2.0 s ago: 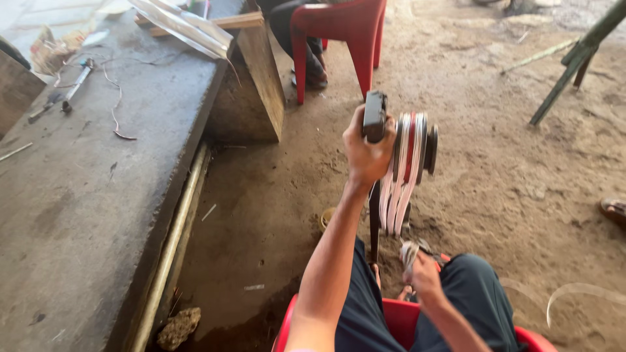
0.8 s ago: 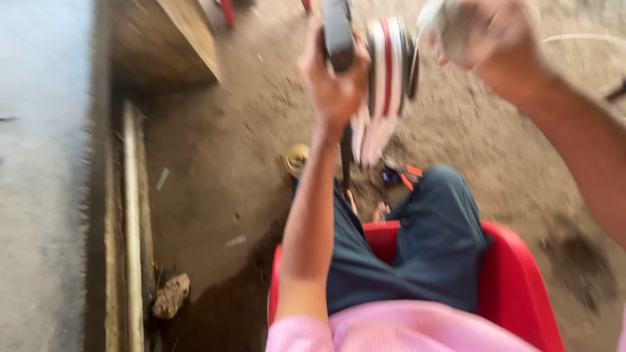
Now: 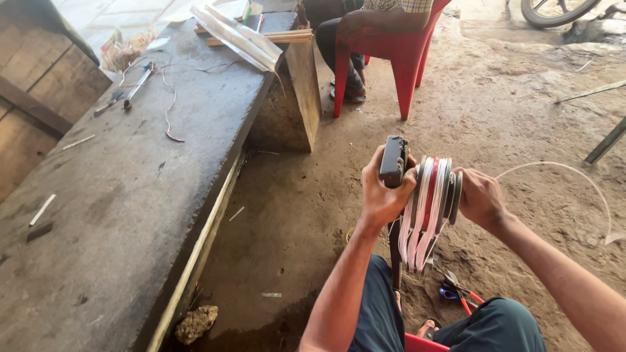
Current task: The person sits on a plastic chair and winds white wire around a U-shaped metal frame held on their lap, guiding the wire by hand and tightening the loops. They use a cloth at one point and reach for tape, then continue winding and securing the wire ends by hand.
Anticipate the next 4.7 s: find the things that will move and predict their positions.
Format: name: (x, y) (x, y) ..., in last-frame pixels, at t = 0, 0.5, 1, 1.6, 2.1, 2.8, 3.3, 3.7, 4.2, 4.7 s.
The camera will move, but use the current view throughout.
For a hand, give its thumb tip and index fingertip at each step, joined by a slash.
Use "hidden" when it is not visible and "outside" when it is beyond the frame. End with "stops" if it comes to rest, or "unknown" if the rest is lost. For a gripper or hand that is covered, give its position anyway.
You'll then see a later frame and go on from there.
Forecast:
metal winding frame with coils: (419, 200) (421, 198) (421, 195) (437, 197) (464, 244) (440, 216) (430, 217) (437, 224) (440, 190) (417, 184)
white wire strand: (558, 164) (549, 218) (553, 247) (543, 333) (574, 343) (557, 326) (558, 326) (556, 327) (577, 315) (572, 321)
left hand: (412, 173)/(408, 158) (402, 177)/(389, 162) (409, 176)/(404, 166) (425, 167)/(402, 123) (463, 208)/(440, 178) (432, 167)/(429, 150) (427, 156)/(426, 138) (428, 167)/(422, 149) (423, 137)/(417, 123) (389, 128)/(379, 115)
right hand: (453, 181)/(450, 177) (449, 197)/(452, 188) (437, 222)/(439, 219) (427, 257)/(424, 241) (423, 275)/(424, 259) (425, 265)/(422, 254) (426, 261)/(423, 260) (424, 262)/(423, 250) (426, 257)/(423, 241) (427, 260)/(421, 248)

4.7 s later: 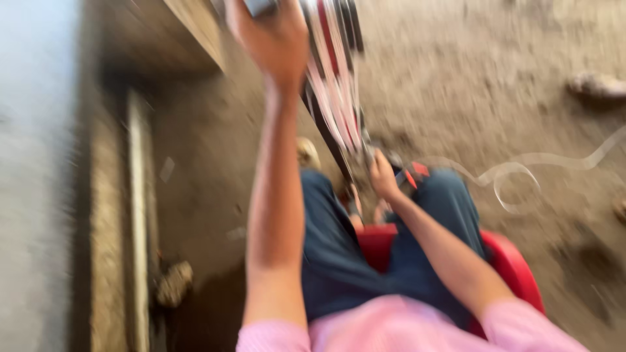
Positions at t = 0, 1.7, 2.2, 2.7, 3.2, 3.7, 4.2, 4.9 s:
metal winding frame with coils: (331, 68) hidden hidden (318, 58) (319, 51) (309, 70) (285, 101) (279, 83)
small white cloth: (370, 156) (363, 165) (363, 165) (367, 165) (358, 173) (389, 190) (353, 15) (360, 153)
white wire strand: (504, 168) (508, 157) (552, 161) (547, 171) (516, 146) outside (560, 123) (476, 174)
right hand: (370, 151)/(362, 140) (364, 159)/(357, 155) (361, 153)/(350, 152) (366, 159)/(356, 158) (364, 171)/(358, 170) (404, 182)/(397, 201) outside/(367, 3) (358, 141)/(349, 131)

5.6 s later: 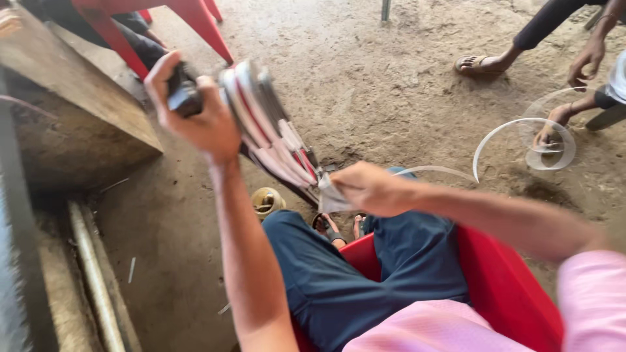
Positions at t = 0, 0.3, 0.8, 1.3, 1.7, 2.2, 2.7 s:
metal winding frame with coils: (262, 122) (270, 142) (266, 117) (244, 127) (253, 129) (274, 124) (265, 132)
small white cloth: (332, 196) (325, 110) (289, 74) (308, 160) (324, 187) (325, 137) (298, 72)
white wire strand: (481, 149) (454, 52) (406, 115) (391, 134) (459, 154) (476, 107) (369, 27)
left hand: (201, 85)/(177, 55) (221, 110)/(196, 83) (224, 95)/(204, 81) (183, 107)/(131, 106) (185, 84)/(172, 81) (225, 81)/(198, 63) (227, 99)/(199, 71)
right hand: (342, 194)/(336, 201) (335, 97)/(320, 124) (300, 79)/(298, 74) (309, 152)/(308, 152) (329, 192)/(327, 191) (337, 126)/(353, 146) (296, 68)/(294, 74)

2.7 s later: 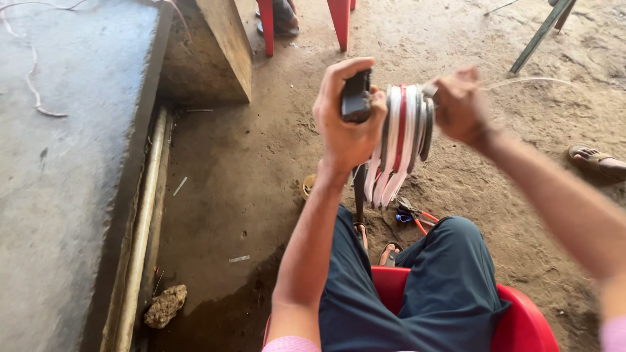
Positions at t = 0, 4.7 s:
left hand: (374, 91)/(369, 55) (358, 96)/(345, 76)

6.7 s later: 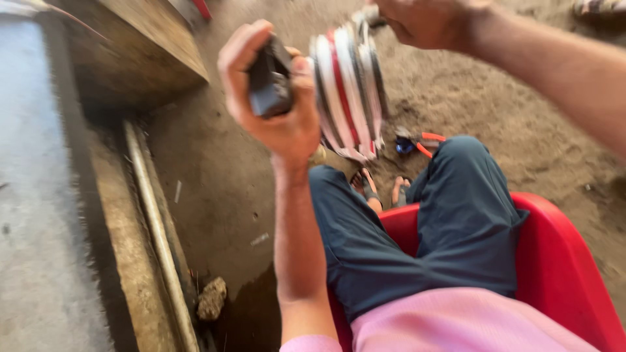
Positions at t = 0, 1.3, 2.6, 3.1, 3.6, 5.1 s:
metal winding frame with coils: (340, 90) (350, 77) hidden hidden (349, 52) (351, 50)
small white cloth: hidden (420, 183) hidden (378, 124) (434, 169) hidden
white wire strand: hidden (615, 163) (520, 115) (537, 117) outside (485, 116)
left hand: (291, 66)/(262, 33) (301, 20)/(277, 5) unknown

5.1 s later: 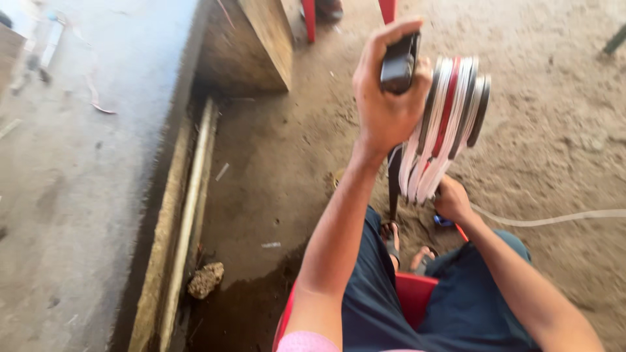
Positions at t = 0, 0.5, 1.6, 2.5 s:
metal winding frame with coils: (437, 117) (419, 116) (409, 116) (408, 117)
white wire strand: (538, 222) (536, 233) (547, 206) (548, 248)
left hand: (419, 62)/(410, 33) (393, 50)/(386, 15) (380, 44)/(373, 15) (383, 44)/(376, 13)
right hand: (436, 193)/(424, 173) (428, 174)/(423, 155) (432, 179)/(427, 182) (423, 185)/(427, 169)

